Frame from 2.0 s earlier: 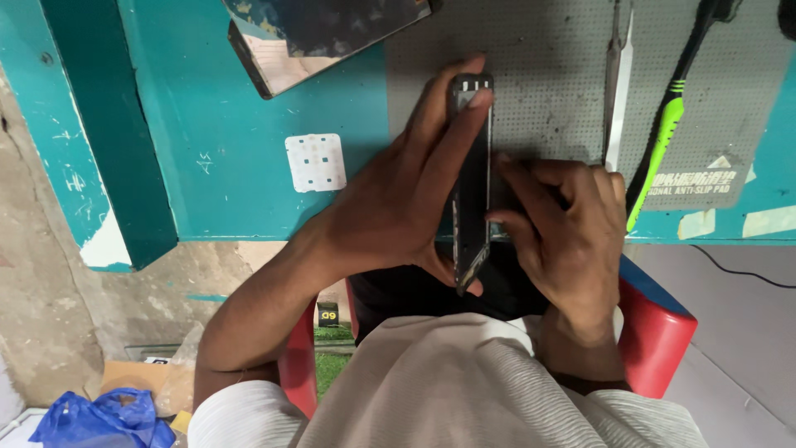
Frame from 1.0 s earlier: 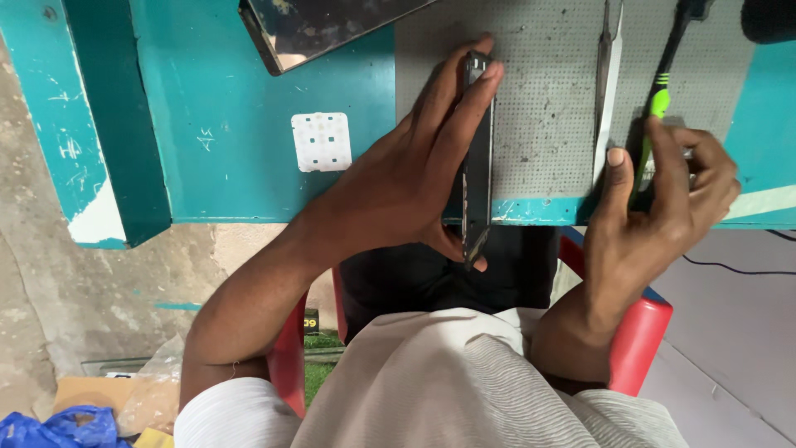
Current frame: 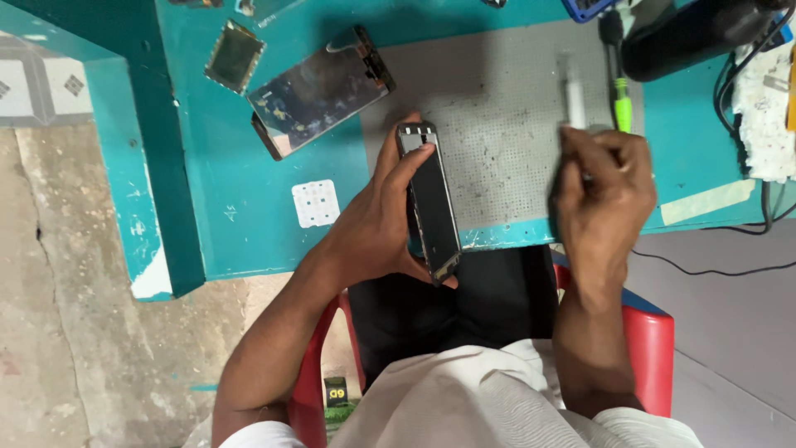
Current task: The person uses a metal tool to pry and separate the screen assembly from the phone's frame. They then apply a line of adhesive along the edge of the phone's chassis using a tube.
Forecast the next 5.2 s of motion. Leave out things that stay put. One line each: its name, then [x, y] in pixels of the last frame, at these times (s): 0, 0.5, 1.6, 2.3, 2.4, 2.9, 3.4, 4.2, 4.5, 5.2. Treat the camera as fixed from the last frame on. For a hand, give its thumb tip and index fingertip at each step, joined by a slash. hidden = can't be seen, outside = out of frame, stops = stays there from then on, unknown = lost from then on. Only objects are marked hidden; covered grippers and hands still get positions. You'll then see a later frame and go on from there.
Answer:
glue tube with blue nozzle: hidden outside outside [475, 26] [472, 32] [476, 32] outside outside outside outside
small blue glue cap: hidden outside outside [484, 93] [475, 100] [478, 91] [443, 3] hidden hidden hidden
left hand: [452, 291]/[426, 145] [451, 295]/[424, 161] outside outside outside [460, 1]/outside [477, 15]/outside [438, 8]/outside [431, 12]/outside outside/[455, 16]
right hand: [568, 154]/[569, 132] outside outside outside outside outside outside outside outside outside

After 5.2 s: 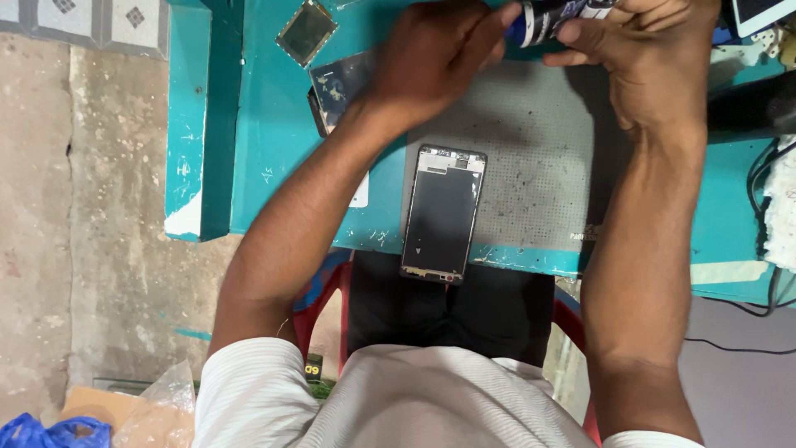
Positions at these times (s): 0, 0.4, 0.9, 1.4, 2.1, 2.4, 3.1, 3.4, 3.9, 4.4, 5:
black phone chassis: [443, 214] [443, 214] [443, 214] [443, 214] [443, 214] [443, 214] [458, 200] [477, 200] [504, 210] [455, 220] [462, 237]
glue tube with blue nozzle: [556, 16] [564, 9] [568, 8] [561, 14] [589, 5] [564, 67] [513, 188] [567, 185] [571, 187] [542, 220] [525, 239]
small blue glue cap: hidden [506, 24] [505, 18] [499, 24] [483, 76] [489, 90] stops
left hand: [508, 26]/[498, 42] [511, 37]/[513, 4] [508, 34]/[508, 7] [502, 36]/[495, 22] [483, 85]/[484, 61] [469, 75]/[473, 54] [411, 284]/[459, 148] [438, 278]/[477, 149] [477, 294]/[492, 148] [438, 328]/[471, 144] [403, 195]/[502, 221]
right hand: [563, 5]/outside [576, 3]/outside [583, 1]/outside [575, 11]/outside outside [651, 9]/outside [520, 200]/[524, 180] [571, 197]/[572, 178] [572, 208]/[575, 193] [551, 230]/[558, 209] [536, 236]/[527, 224]

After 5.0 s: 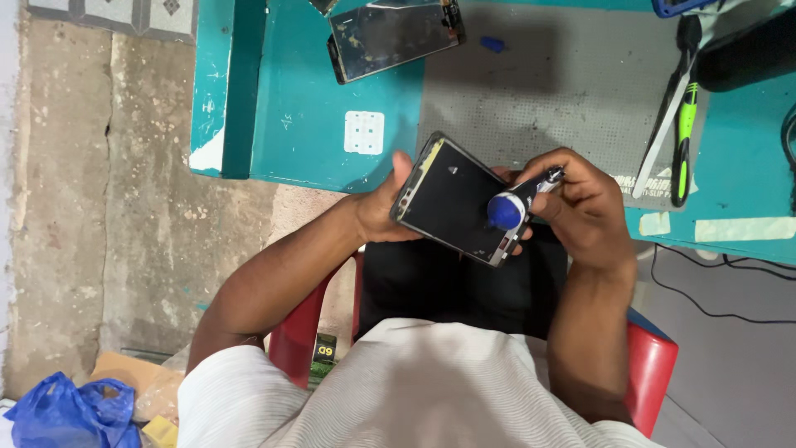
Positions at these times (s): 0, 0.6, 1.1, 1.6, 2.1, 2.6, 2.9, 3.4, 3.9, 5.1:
black phone chassis: [456, 200] [470, 162] [457, 158] [461, 152] [463, 154] [464, 153] [463, 153] [464, 154] [464, 156] [449, 276]
glue tube with blue nozzle: [522, 199] [524, 175] [563, 150] [515, 104] [515, 100] [513, 99] [513, 98] [512, 99] [512, 101] [485, 227]
left hand: [388, 157]/[499, 183] [460, 279]/[434, 104] [464, 254]/[456, 81] [469, 252]/[453, 74] [469, 254]/[454, 78] [470, 254]/[454, 77] [471, 253]/[455, 76] [470, 255]/[457, 76] [467, 256]/[454, 78] [447, 342]/[436, 213]
right hand: [533, 196]/[524, 184] [536, 186]/[515, 175] [556, 156]/[570, 142] [530, 110]/[534, 89] [528, 107]/[532, 88] [522, 105]/[530, 84] [525, 106]/[531, 86] [527, 108]/[529, 89] [525, 108]/[527, 89] [497, 234]/[499, 217]

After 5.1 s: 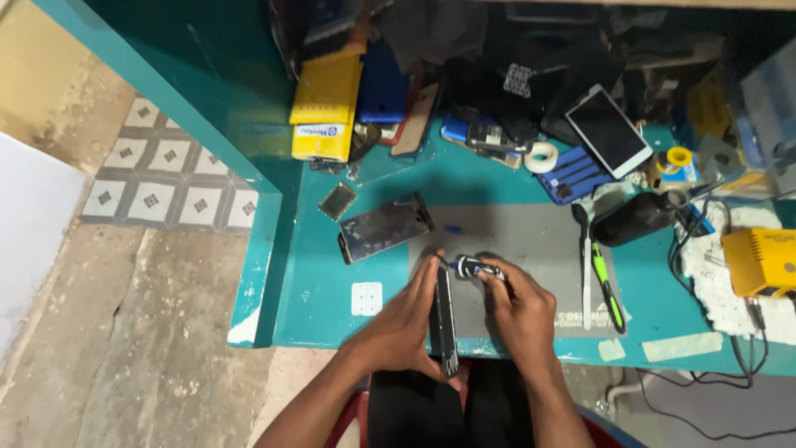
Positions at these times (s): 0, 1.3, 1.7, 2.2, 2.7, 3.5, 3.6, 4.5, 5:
black phone chassis: [445, 319] [435, 206] stops
glue tube with blue nozzle: [475, 268] [482, 147] [479, 148] [481, 155] [480, 164] [482, 178] [482, 182] [486, 207] [487, 198]
left hand: [450, 384]/[427, 258] [448, 292]/[414, 136] stops
right hand: [487, 274]/[488, 257] [493, 151]/[492, 134] [492, 152]/[492, 136] [492, 159]/[492, 142] [495, 165]/[493, 151] [498, 182]/[496, 167] [500, 185]/[497, 169] [499, 210]/[501, 195] [502, 200]/[504, 189]

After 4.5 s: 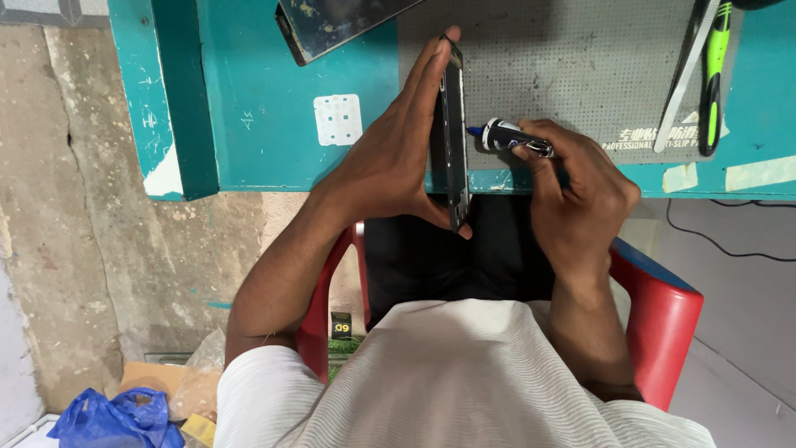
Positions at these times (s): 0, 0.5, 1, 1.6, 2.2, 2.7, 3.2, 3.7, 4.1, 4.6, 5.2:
glue tube with blue nozzle: [512, 138] [515, 127] [514, 109] [512, 114] [512, 127] [512, 134] [511, 144] [512, 159] [512, 168] [513, 181] [522, 190]
right hand: [528, 143]/[534, 123] [532, 131]/[537, 115] [530, 114]/[534, 95] [529, 119]/[532, 98] [529, 130]/[533, 113] [525, 136]/[532, 118] [527, 147]/[532, 131] [530, 162]/[533, 145] [537, 174]/[534, 154] [533, 185]/[535, 168] [534, 188]/[543, 180]

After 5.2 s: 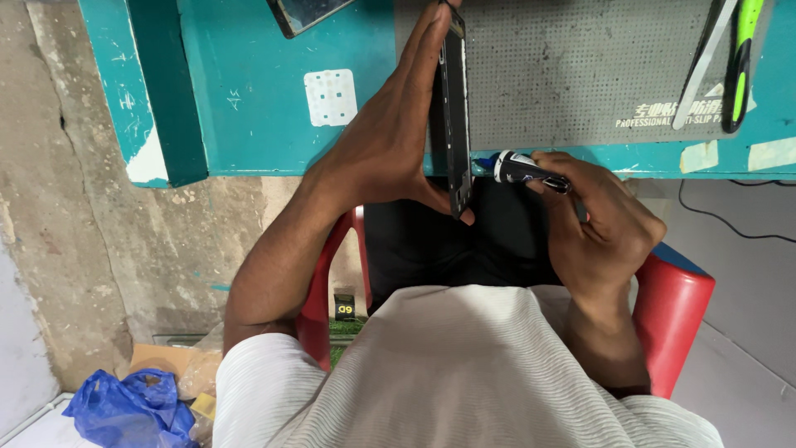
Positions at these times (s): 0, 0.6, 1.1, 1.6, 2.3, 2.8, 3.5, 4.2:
black phone chassis: [455, 108] [455, 110] [454, 111] [454, 113] [454, 113] [453, 112] [454, 112] [408, 164]
glue tube with blue nozzle: [527, 172] [520, 170] [520, 171] [518, 177] [519, 187] [519, 193] [516, 205] [534, 234]
left hand: [465, 220]/[427, 13] [466, 221]/[428, 18] [466, 220]/[426, 19] [466, 219]/[427, 24] [464, 217]/[424, 26] [464, 214]/[430, 24] [464, 216]/[431, 22] [456, 246]/[356, 100]
right hand: [541, 170]/[551, 161] [534, 173]/[544, 157] [534, 174]/[544, 161] [537, 176]/[543, 164] [536, 185]/[544, 173] [536, 195]/[544, 186] [545, 205]/[543, 189] [539, 239]/[545, 219]

